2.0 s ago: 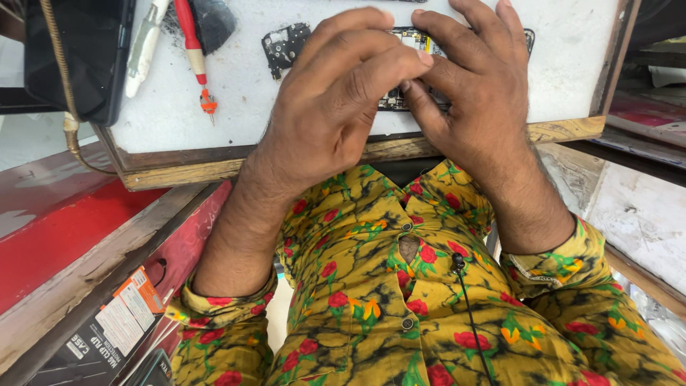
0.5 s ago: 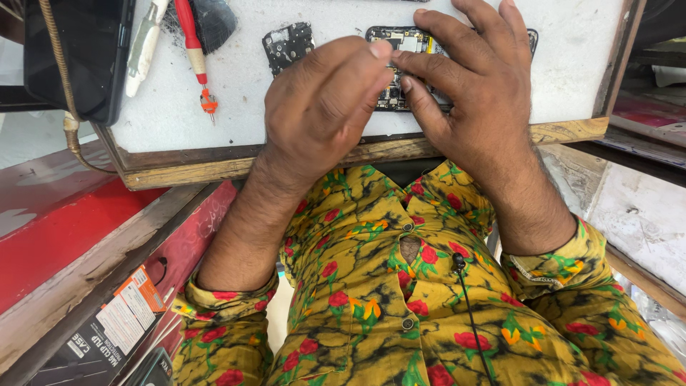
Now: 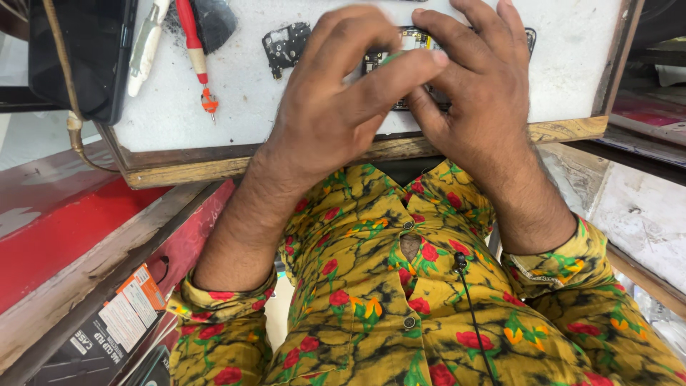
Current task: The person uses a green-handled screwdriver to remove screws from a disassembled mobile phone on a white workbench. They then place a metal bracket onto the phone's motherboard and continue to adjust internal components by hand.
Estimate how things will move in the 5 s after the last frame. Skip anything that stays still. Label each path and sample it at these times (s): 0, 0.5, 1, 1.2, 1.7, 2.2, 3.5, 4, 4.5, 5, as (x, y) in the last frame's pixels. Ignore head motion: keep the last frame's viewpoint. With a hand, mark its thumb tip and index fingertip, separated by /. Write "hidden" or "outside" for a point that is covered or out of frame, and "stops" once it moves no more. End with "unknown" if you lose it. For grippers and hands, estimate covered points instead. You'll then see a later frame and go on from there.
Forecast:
green-handled screwdriver: (390, 60) (357, 59) (363, 56) (359, 55) (388, 64) hidden (135, 12) (149, 6) stops
left hand: (397, 80)/(433, 53) (380, 68)/(359, 26) (382, 64)/(355, 21) (388, 59)/(353, 14) (392, 93)/(432, 65) (385, 85)/(424, 54) (178, 72)/(171, 29) (192, 66)/(187, 40) (226, 74)/(223, 51) (218, 62)/(182, 25)
right hand: (413, 86)/(412, 59) (410, 83)/(401, 63) (410, 81)/(406, 62) (411, 82)/(406, 64) (411, 85)/(414, 62) (411, 86)/(412, 63) (420, 177)/(407, 170) unknown

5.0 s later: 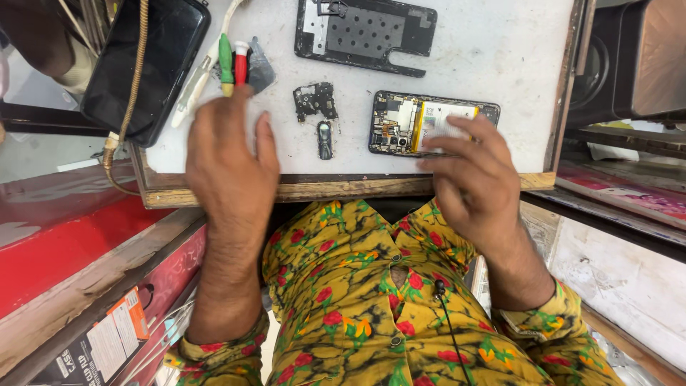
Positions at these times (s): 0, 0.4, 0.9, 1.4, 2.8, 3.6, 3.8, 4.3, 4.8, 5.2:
green-handled screwdriver: (227, 79) (227, 79) (227, 79) (234, 78) (324, 115) (402, 118) (402, 118) hidden hidden hidden
red-handled screwdriver: (241, 73) (241, 73) (269, 108) stops
left hand: (267, 119)/(248, 90) (253, 120)/(231, 73) (267, 121)/(242, 108) (234, 107)/(209, 56) (323, 118)/(318, 104) (400, 124)/(396, 89) (399, 125)/(396, 93) (397, 139)/(427, 120) (402, 139)/(423, 115) (396, 148)/(431, 122)
right hand: (440, 172)/(421, 166) (417, 148)/(406, 129) (422, 149)/(405, 128) (412, 149)/(406, 130) (398, 158)/(404, 127) (397, 155)/(406, 126) (398, 154)/(406, 125) (400, 157)/(410, 133) stops

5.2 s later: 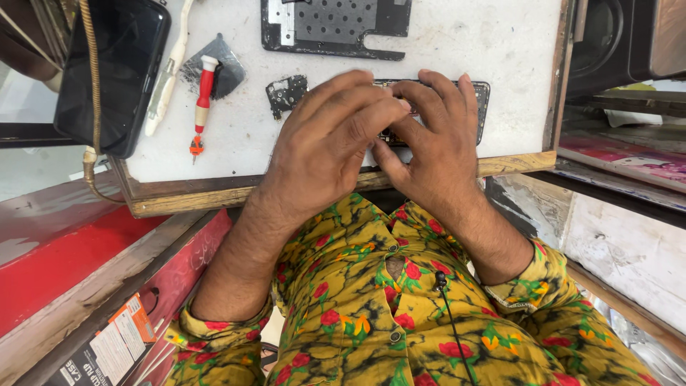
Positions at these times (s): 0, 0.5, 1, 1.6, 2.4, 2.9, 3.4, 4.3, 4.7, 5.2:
green-handled screwdriver: hidden (365, 110) (361, 110) (358, 109) (346, 108) (350, 109) (350, 110) (352, 112) (352, 111) (361, 113)
left hand: (365, 137)/(390, 107) (370, 134)/(400, 110) (367, 135)/(394, 105) (362, 114)/(354, 82) (360, 113)/(339, 76) (370, 107)/(346, 80) (374, 119)/(384, 83) (371, 107)/(352, 79) (366, 109)/(355, 83) (359, 118)/(385, 84)

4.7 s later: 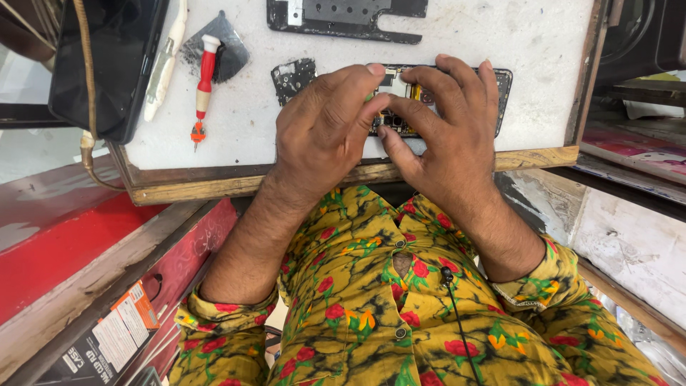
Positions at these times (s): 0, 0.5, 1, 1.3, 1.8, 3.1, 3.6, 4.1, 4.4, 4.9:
green-handled screwdriver: (371, 98) (379, 100) (388, 103) (336, 87) (250, 60) (225, 98) stops
red-handled screwdriver: (204, 89) (204, 89) (204, 89) (204, 89) (204, 89) (343, 94) (366, 93) (387, 102) (392, 106) (334, 72)
left hand: (385, 96)/(376, 68) (377, 106)/(408, 69) (380, 127)/(413, 105) (378, 120)/(404, 91) (267, 93)/(259, 60) (364, 107)/(324, 63) (381, 101)/(357, 70) (382, 123)/(417, 104) (383, 127)/(421, 112) (348, 86)/(329, 45)
right hand: (387, 132)/(391, 104) (388, 133)/(395, 103) (390, 131)/(400, 103) (388, 131)/(397, 102) (389, 132)/(389, 102) (414, 128)/(408, 100) (412, 125)/(408, 101) (413, 127)/(414, 104) (414, 127)/(412, 104) outside

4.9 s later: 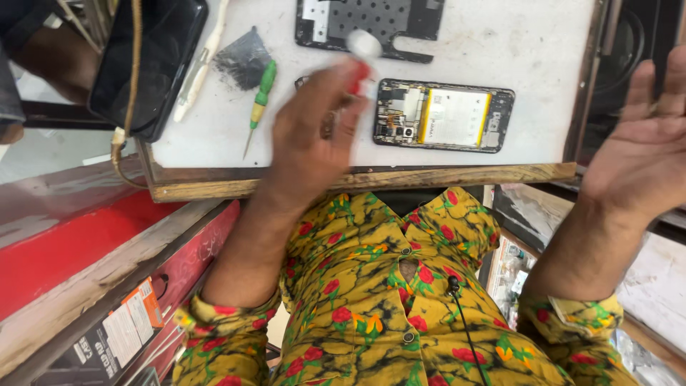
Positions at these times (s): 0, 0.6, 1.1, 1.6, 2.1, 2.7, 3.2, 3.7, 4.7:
red-handled screwdriver: (356, 80) (202, 64) stops
opened phone with exposed battery: (444, 116) (444, 116) (444, 116) (434, 115) (439, 124) (393, 147) (402, 151) (410, 148) (410, 148)
left hand: (362, 96)/(349, 57) (260, 118)/(244, 88) (251, 119)/(242, 100) (288, 128)/(283, 115) (287, 132)/(282, 119) (373, 186)/(365, 139) (392, 215)/(383, 170) (309, 137)/(300, 95) (320, 133)/(311, 105)
right hand: outside/(674, 82) (422, 136)/(412, 125) (495, 112)/(503, 88) (441, 157)/(448, 92) (454, 132)/(460, 111) (440, 153)/(447, 98) (426, 151)/(422, 123) (466, 125)/(459, 98) (474, 78)/(467, 68)

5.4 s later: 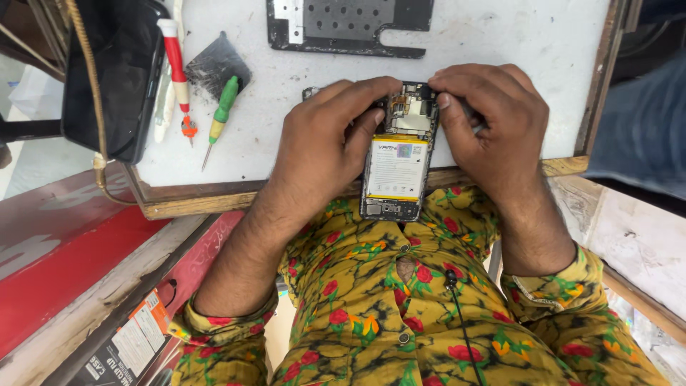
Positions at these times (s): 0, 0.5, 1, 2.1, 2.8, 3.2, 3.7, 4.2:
black metal motherboard bracket: (311, 94) (311, 94) (311, 94) (311, 94) (311, 94) (311, 94) (311, 94) (315, 119)
left hand: (375, 114)/(390, 82) (372, 110)/(357, 99) (381, 124)/(377, 78) (374, 128)/(370, 87) (358, 147)/(373, 108) (353, 142)/(361, 103) (304, 137)/(292, 76) (309, 140)/(302, 93)
right hand: (447, 96)/(441, 87) (441, 97)/(434, 91) (442, 97)/(434, 92) (408, 119)/(399, 93) (401, 115)/(388, 90) (400, 110)/(391, 86) (447, 82)/(439, 75) (443, 90)/(435, 88)

